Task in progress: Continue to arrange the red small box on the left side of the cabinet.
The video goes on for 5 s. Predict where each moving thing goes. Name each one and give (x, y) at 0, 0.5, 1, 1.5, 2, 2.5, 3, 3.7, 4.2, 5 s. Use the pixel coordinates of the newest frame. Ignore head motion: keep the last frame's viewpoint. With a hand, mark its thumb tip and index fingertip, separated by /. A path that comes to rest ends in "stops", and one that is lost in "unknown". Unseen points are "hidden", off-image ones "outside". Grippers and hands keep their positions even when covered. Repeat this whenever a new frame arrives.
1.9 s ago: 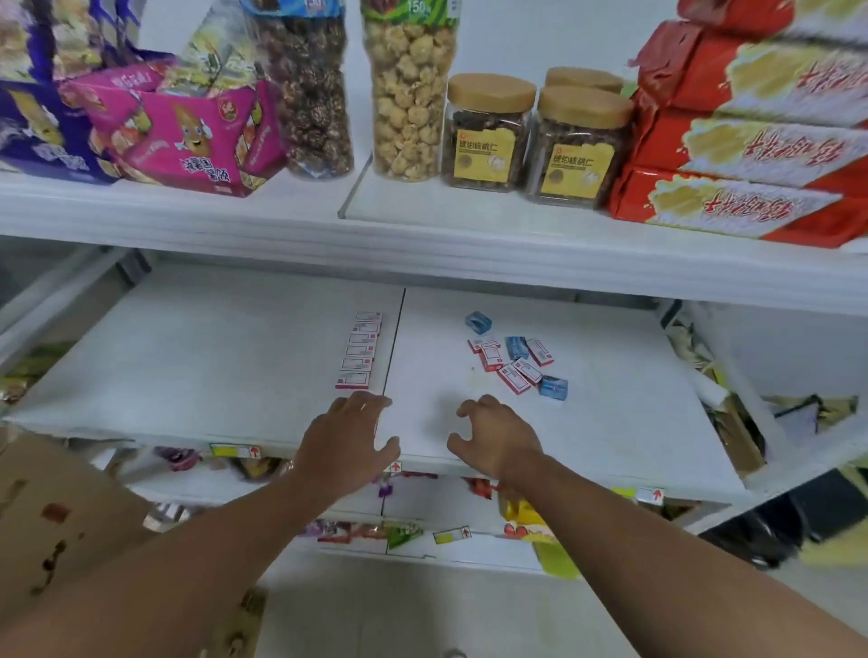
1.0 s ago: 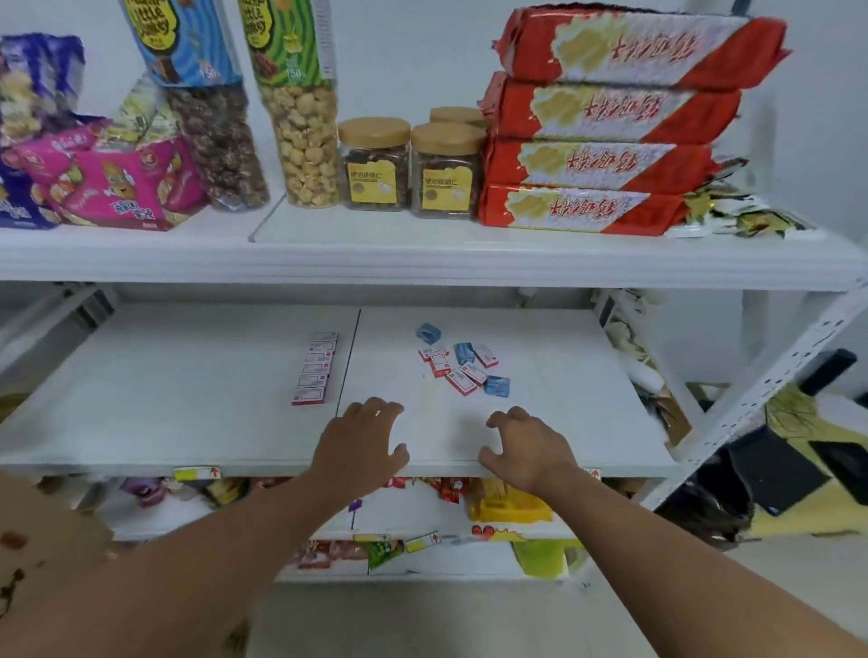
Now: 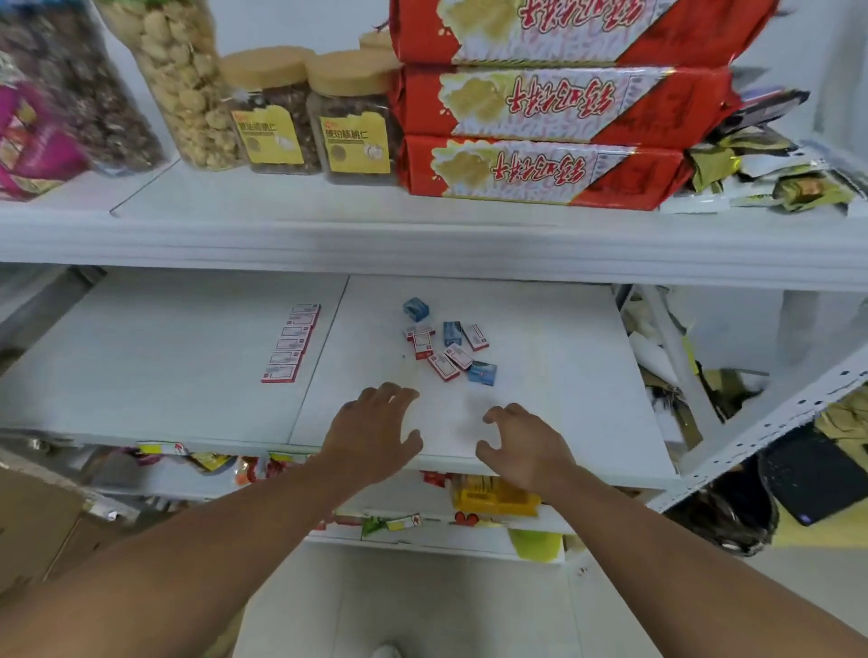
small red and white box: (443, 366) (443, 366) (443, 366) (443, 366) (452, 370) (401, 382) (321, 425) (221, 483) (211, 446) (206, 428)
small red and white box: (458, 357) (458, 357) (455, 353) (460, 358) (483, 370) (471, 375) (415, 399) (317, 444) (316, 412) (316, 407)
left hand: (418, 428)/(413, 387) (404, 403)/(401, 369) (410, 406)/(404, 378) (424, 381)/(429, 356) (440, 371)/(451, 357) (397, 394)/(399, 366) (317, 447)/(318, 415) (209, 503)/(217, 459) (201, 465)/(209, 425) (197, 439)/(207, 406)
right hand: (479, 440)/(484, 415) (458, 405)/(470, 388) (450, 362)/(458, 344) (466, 368)/(465, 356) (494, 378)/(490, 362) (485, 382)/(472, 361) (426, 409)/(410, 383) (325, 460)/(312, 436) (321, 422)/(310, 400) (323, 419)/(312, 400)

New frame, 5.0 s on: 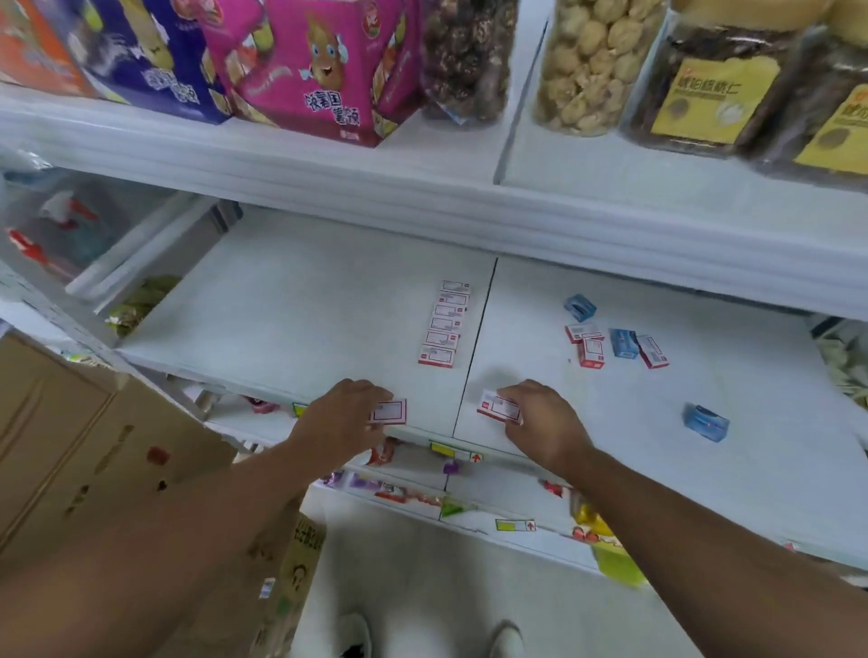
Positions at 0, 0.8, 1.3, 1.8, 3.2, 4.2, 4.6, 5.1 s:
small red and white box: (388, 411) (374, 421) (405, 406) (423, 397) (430, 375) (429, 365) stops
small red and white box: (498, 407) (426, 376) (426, 372) (429, 370) (432, 358) (435, 350) stops
left hand: (385, 423)/(391, 388) (369, 432)/(372, 403) (398, 412)/(405, 384) (402, 398)/(409, 367) (409, 343)/(419, 342) (425, 369)/(420, 340) (478, 366)/(473, 338) (546, 400)/(544, 365)
right hand: (513, 425)/(497, 400) (437, 387)/(427, 366) (451, 378)/(452, 373) (460, 401)/(463, 390) (451, 353)/(438, 347) (483, 377)/(500, 360) (533, 385)/(542, 363) (615, 435)/(626, 407)

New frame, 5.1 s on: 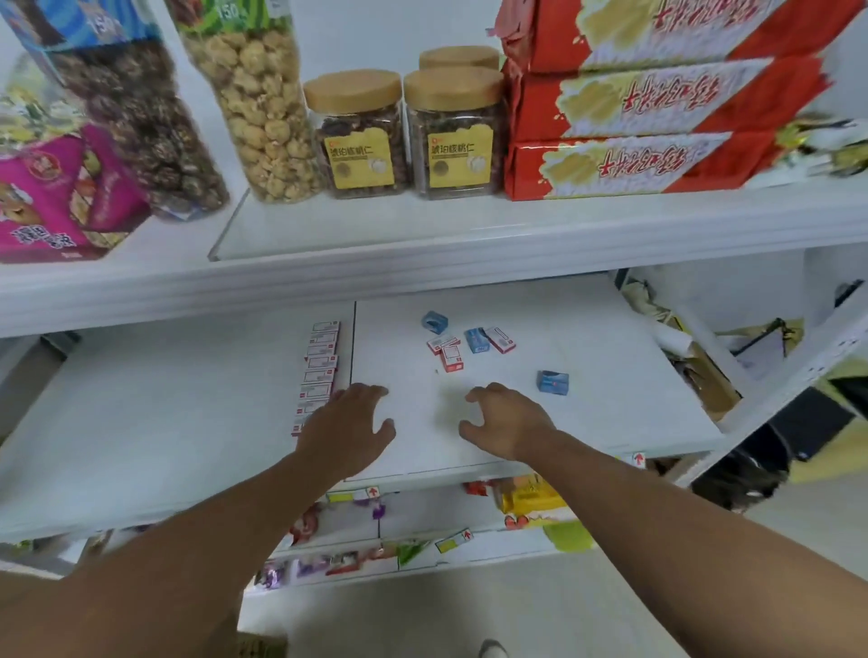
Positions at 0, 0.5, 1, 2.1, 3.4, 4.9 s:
small red and white box: (500, 339) (500, 339) (500, 339) (496, 335) (489, 344) (329, 453)
small red and white box: (442, 343) (442, 343) (442, 343) (442, 343) (417, 360) (246, 496)
left hand: (392, 415)/(387, 384) (405, 460)/(404, 424) (426, 413)/(418, 388) (431, 401)/(426, 384) (413, 370)/(407, 346) (233, 515)/(233, 476)
right hand: (460, 422)/(470, 394) (504, 462)/(515, 430) (517, 417)/(521, 393) (495, 346)/(504, 335) (502, 348)/(498, 348) (338, 459)/(327, 442)

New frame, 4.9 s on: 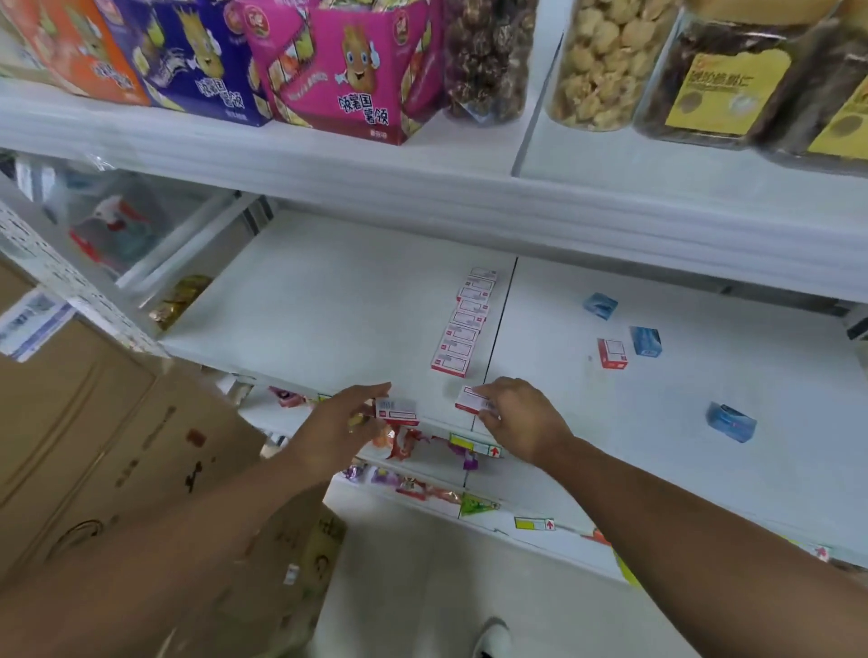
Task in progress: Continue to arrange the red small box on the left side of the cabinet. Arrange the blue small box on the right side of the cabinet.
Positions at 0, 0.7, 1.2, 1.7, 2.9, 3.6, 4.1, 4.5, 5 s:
small red and white box: (450, 364) (450, 364) (450, 364) (450, 364) (450, 364) (450, 357) (457, 337) stops
small red and white box: (456, 347) (456, 347) (456, 347) (456, 347) (456, 347) (455, 343) (461, 324) stops
small red and white box: (473, 400) (435, 382) (443, 379) (443, 379) (443, 374) (446, 373) (453, 353) stops
small red and white box: (396, 410) (391, 419) (429, 407) (431, 400) (437, 392) (442, 389) (450, 368) stops
left hand: (383, 422)/(391, 387) (378, 429)/(385, 401) (414, 411)/(421, 391) (427, 409)/(419, 382) (414, 354)/(418, 347) (425, 348)/(434, 343) (433, 322)/(444, 324) (445, 348)/(433, 332) (492, 372)/(483, 341)
right hand: (483, 410)/(474, 389) (446, 394)/(443, 378) (478, 395)/(478, 391) (468, 412)/(465, 405) (461, 360)/(462, 353) (464, 352)/(459, 343) (467, 335)/(459, 323) (486, 356)/(493, 348) (548, 393)/(557, 366)

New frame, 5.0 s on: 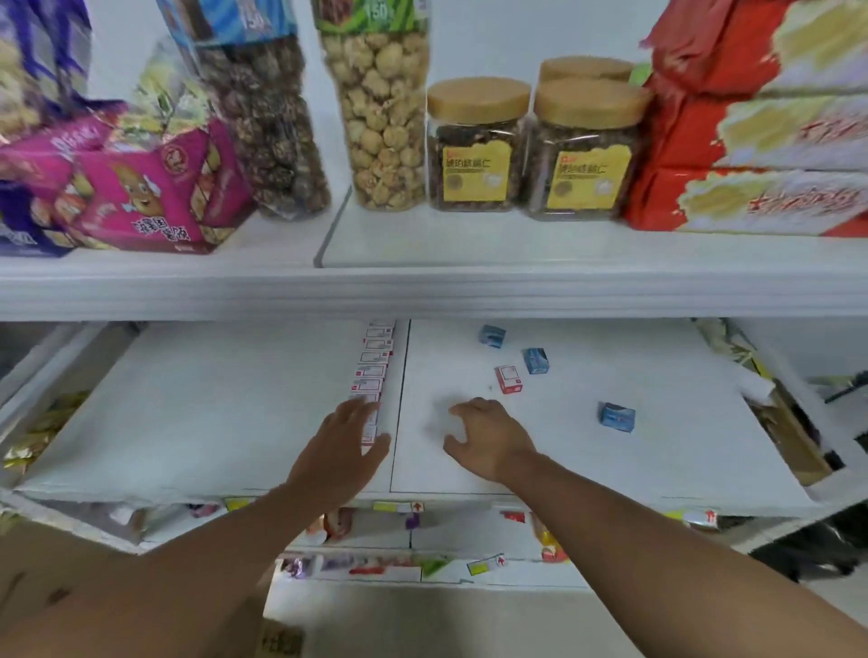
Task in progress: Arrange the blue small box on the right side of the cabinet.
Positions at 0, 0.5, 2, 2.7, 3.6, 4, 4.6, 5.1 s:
small thick red and white box: (509, 379) (509, 379) (509, 379) (509, 379) (459, 396) (443, 412) (462, 417) (461, 441)
small blue box: (617, 417) (617, 417) (617, 417) (617, 415) (588, 414) (557, 412) (547, 409) (536, 432)
left hand: (386, 431)/(376, 402) (450, 484)/(442, 436) (545, 430)/(528, 398) (531, 414)/(516, 384) (461, 407)/(453, 374) (445, 418)/(438, 384) (469, 434)/(463, 402) (466, 456)/(462, 420)
right hand: (447, 437)/(455, 407) (530, 499)/(537, 457) (641, 443)/(632, 413) (611, 427)/(609, 401) (585, 424)/(579, 407) (554, 422)/(546, 402) (542, 420)/(536, 389) (535, 442)/(526, 419)

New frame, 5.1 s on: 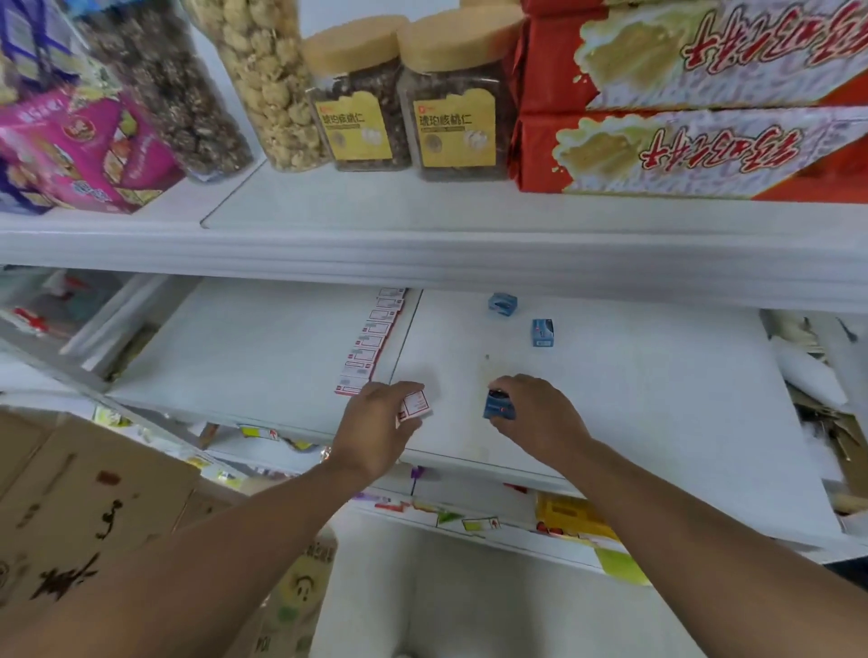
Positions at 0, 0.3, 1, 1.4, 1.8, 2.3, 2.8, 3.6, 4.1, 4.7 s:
small thick red and white box: (414, 404) (384, 392) (329, 388) (335, 397) (369, 387) (406, 379) (402, 378) (408, 364) (415, 349) (413, 352)
small blue box: (499, 406) (479, 397) (416, 384) (412, 357) (408, 352) (410, 351) (410, 351) (404, 347) (409, 333) hidden
left hand: (418, 419)/(419, 384) (394, 405)/(396, 373) (341, 401)/(345, 369) (345, 407)/(346, 376) (376, 397)/(383, 374) (408, 394)/(416, 370) (377, 368)/(375, 352) (391, 349)/(403, 346) (396, 331)/(412, 334) (388, 344)/(389, 352)
right hand: (495, 415)/(492, 391) (477, 409)/(473, 387) (414, 395)/(418, 376) (417, 365)/(414, 353) (426, 368)/(426, 341) (458, 401)/(460, 381) (420, 371)/(421, 363) (415, 341)/(415, 349) (428, 326)/(414, 334) (442, 357)/(440, 368)

